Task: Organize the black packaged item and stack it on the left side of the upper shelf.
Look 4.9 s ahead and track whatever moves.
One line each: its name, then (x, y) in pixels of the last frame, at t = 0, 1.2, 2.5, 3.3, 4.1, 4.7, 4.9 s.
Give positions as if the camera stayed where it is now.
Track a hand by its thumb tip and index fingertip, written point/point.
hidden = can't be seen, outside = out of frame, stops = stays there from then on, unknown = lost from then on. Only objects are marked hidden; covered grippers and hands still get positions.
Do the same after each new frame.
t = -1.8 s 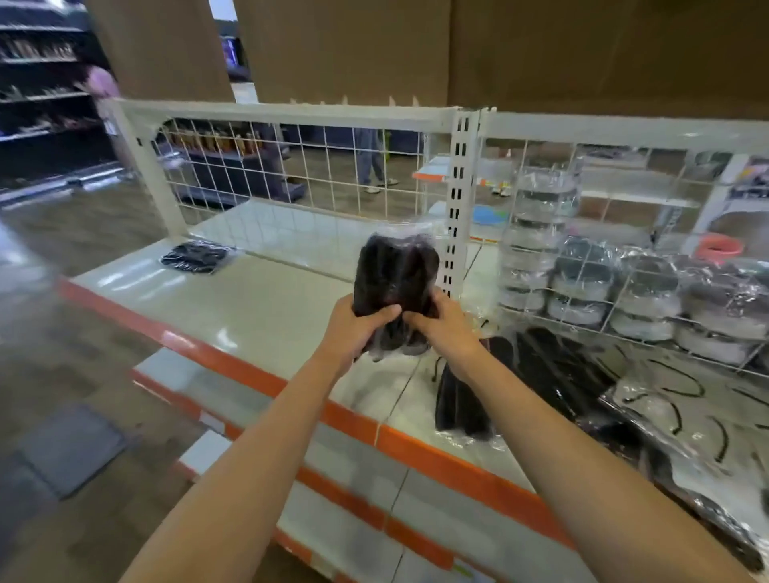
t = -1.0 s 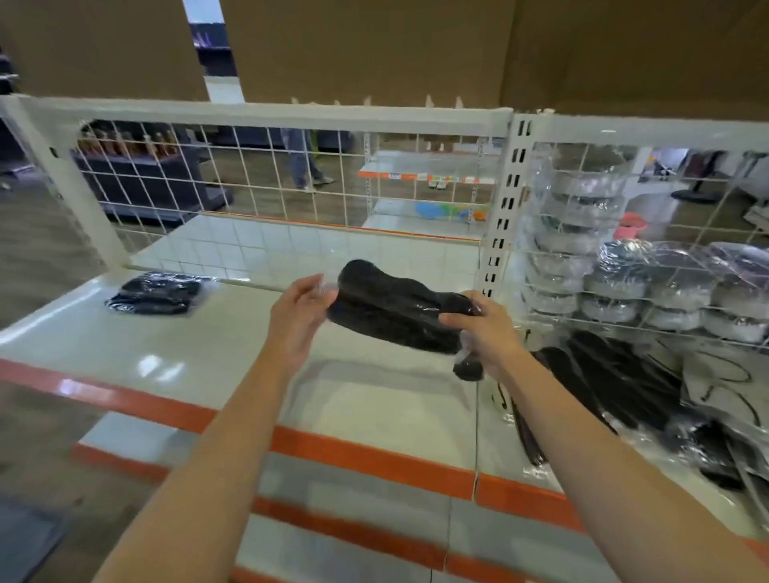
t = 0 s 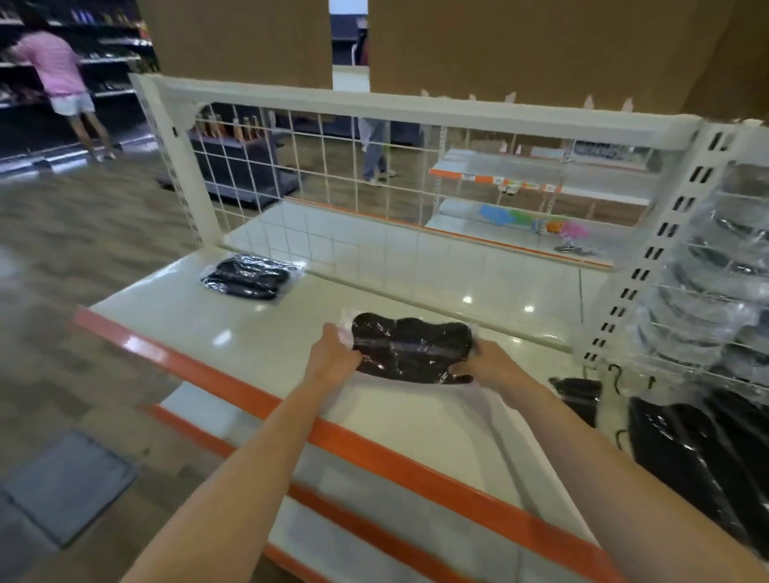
bundle of black insole packs in clear plastic: (411, 349) (146, 231) hidden hidden hidden outside outside
bundle of black insole packs in clear plastic: hidden hidden outside outside outside (746, 337) (735, 357)
left hand: (353, 352)/(344, 335) (193, 286)/(193, 293) (522, 530)/(535, 515) (730, 446)/(713, 443) outside (766, 344)/outside (755, 361)/(767, 353)
right hand: (451, 373)/(448, 350) (258, 292)/(287, 265) outside outside outside outside outside

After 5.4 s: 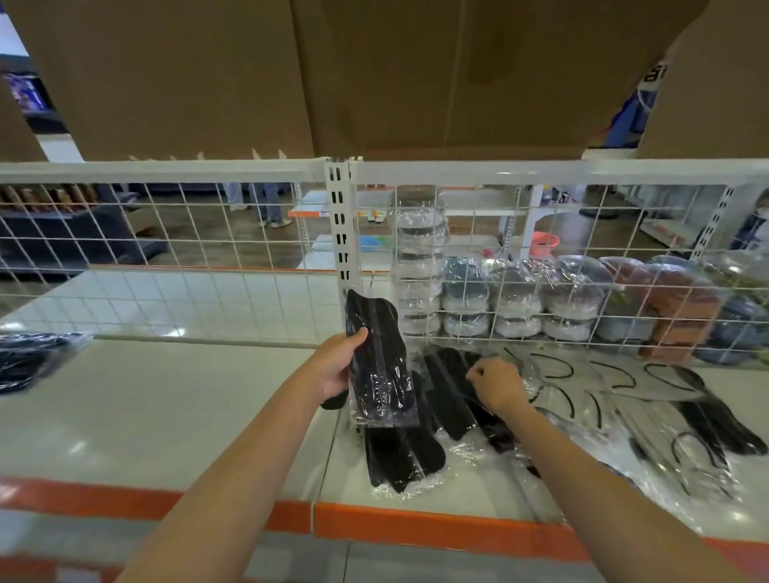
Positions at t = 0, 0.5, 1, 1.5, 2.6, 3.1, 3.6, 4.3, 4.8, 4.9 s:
bundle of black insole packs in clear plastic: (380, 358) (374, 362) (368, 321) (339, 330) (359, 339) (289, 328) (316, 337) (373, 342) (315, 367) (310, 375)
left hand: (370, 332)/(386, 341) (366, 338)/(381, 346) (375, 305)/(393, 314) (339, 324)/(345, 318) (358, 333)/(366, 326) (285, 326)/(292, 319) (307, 331)/(316, 326) (355, 295)/(389, 309) (322, 364)/(312, 348) (314, 370)/(302, 357)
right hand: (474, 373)/(468, 387) (460, 391)/(465, 394) (383, 346)/(386, 326) (433, 404)/(457, 384) (394, 337)/(389, 323) (380, 428)/(403, 392) (426, 347)/(431, 342) (366, 335)/(413, 296) (324, 375)/(332, 362) (318, 392)/(322, 378)

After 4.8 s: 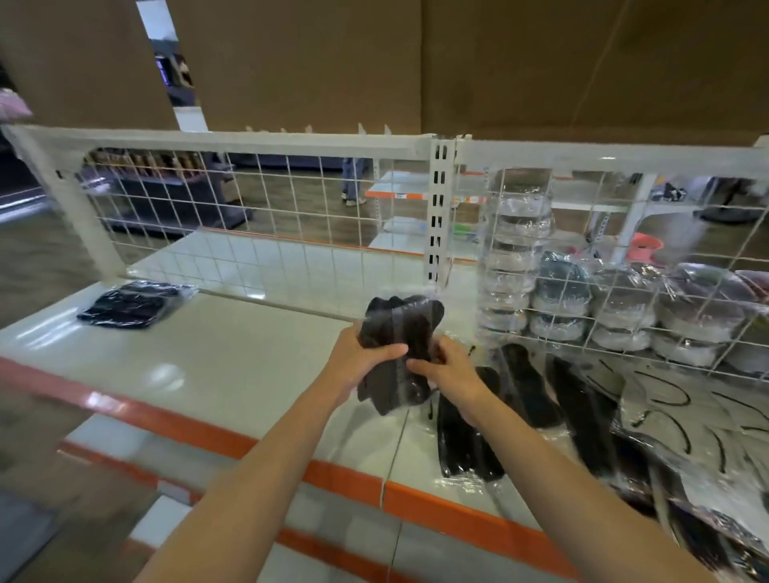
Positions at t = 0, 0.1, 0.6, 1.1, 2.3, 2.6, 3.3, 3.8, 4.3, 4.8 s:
bundle of black insole packs in clear plastic: (398, 349) (393, 356) (360, 303) (366, 319) (322, 342) (256, 342) (126, 323) (130, 327) (125, 321) (125, 321)
left hand: (408, 347)/(399, 330) (398, 352)/(386, 337) (342, 299)/(344, 292) (312, 327)/(310, 315) (262, 341)/(244, 322) (164, 355)/(156, 326) (48, 336)/(58, 323) (77, 327)/(85, 320) (143, 327)/(153, 317) (289, 337)/(299, 323)
right hand: (406, 359)/(414, 347) (398, 374)/(402, 361) (388, 326)/(391, 312) (394, 318)/(399, 307) (351, 335)/(358, 340) (273, 335)/(280, 336) (134, 318)/(131, 322) (140, 316)/(171, 300) (188, 319)/(201, 308) (334, 339)/(343, 323)

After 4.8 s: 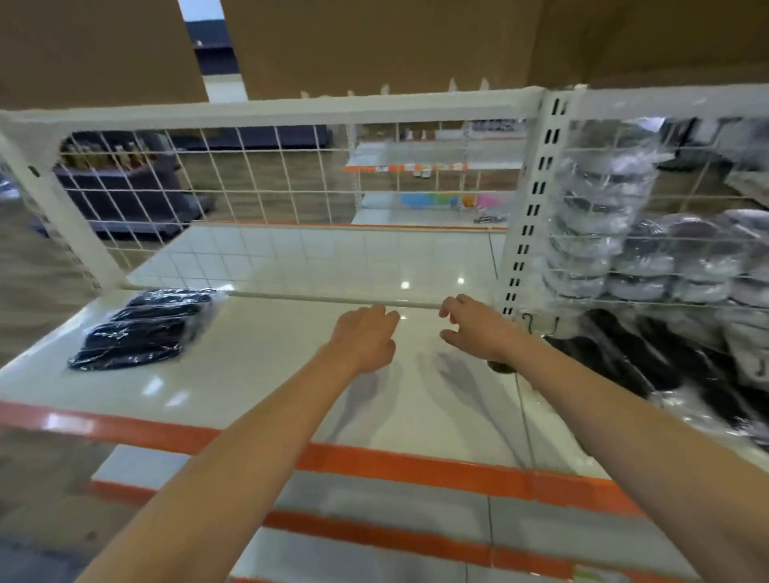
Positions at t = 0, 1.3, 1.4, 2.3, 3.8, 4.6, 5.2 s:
bundle of black insole packs in clear plastic: hidden (632, 342) (635, 342) (595, 304) (546, 315) (565, 325) (540, 315)
left hand: (389, 333)/(390, 316) (626, 367)/(621, 357) (626, 365)/(620, 354) (579, 281)/(594, 281) (536, 305)/(543, 294) (556, 314)/(552, 304) (526, 303)/(528, 291)
right hand: (438, 329)/(438, 311) (661, 366)/(679, 365) (670, 364)/(681, 364) (643, 367)/(668, 356) (596, 393)/(620, 377) (595, 318)/(602, 341) (633, 343)/(637, 340)

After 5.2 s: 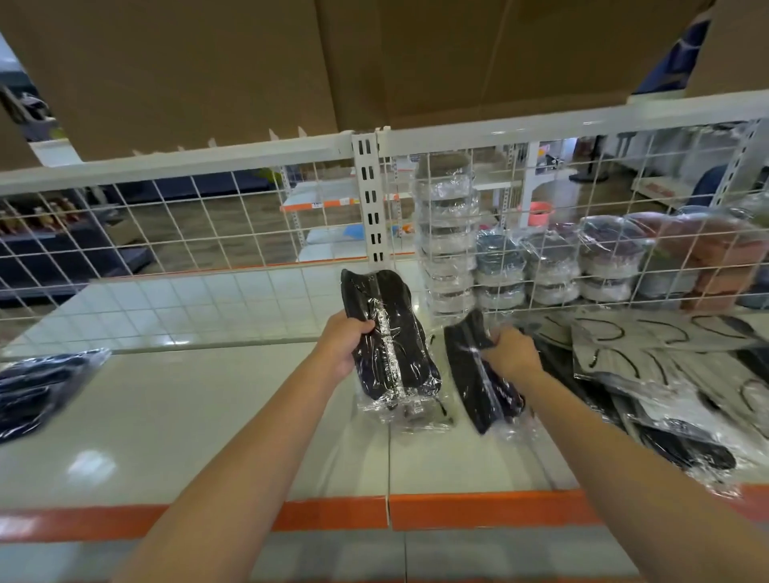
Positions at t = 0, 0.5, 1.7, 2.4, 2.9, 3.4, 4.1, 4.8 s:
bundle of black insole packs in clear plastic: (389, 337) (417, 333) (273, 306) (258, 396) (220, 390) outside outside outside
left hand: (373, 328)/(378, 315) (408, 285)/(418, 303) (285, 312)/(284, 304) (222, 412)/(199, 392) (193, 408)/(176, 395) outside outside (103, 380)/(111, 365)
right hand: (484, 352)/(490, 348) (419, 319)/(438, 321) (331, 329)/(335, 317) (311, 383)/(317, 369) (270, 379)/(275, 368) (76, 393)/(72, 385) (8, 428)/(43, 381) (149, 371)/(157, 349)

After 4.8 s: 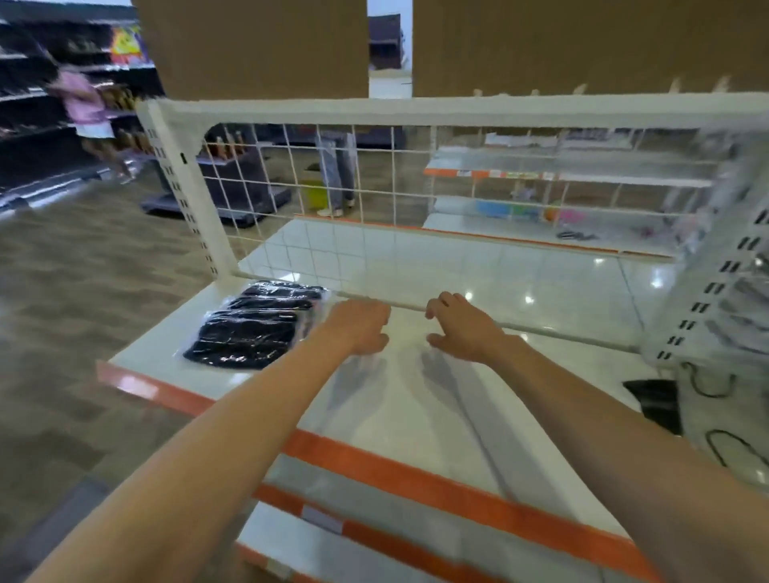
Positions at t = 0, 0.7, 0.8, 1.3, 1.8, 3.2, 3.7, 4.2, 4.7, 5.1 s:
left hand: (386, 331)/(384, 316) (743, 418)/(730, 401) outside outside outside outside outside outside outside outside
right hand: (425, 333)/(427, 311) outside outside outside outside outside outside outside outside outside

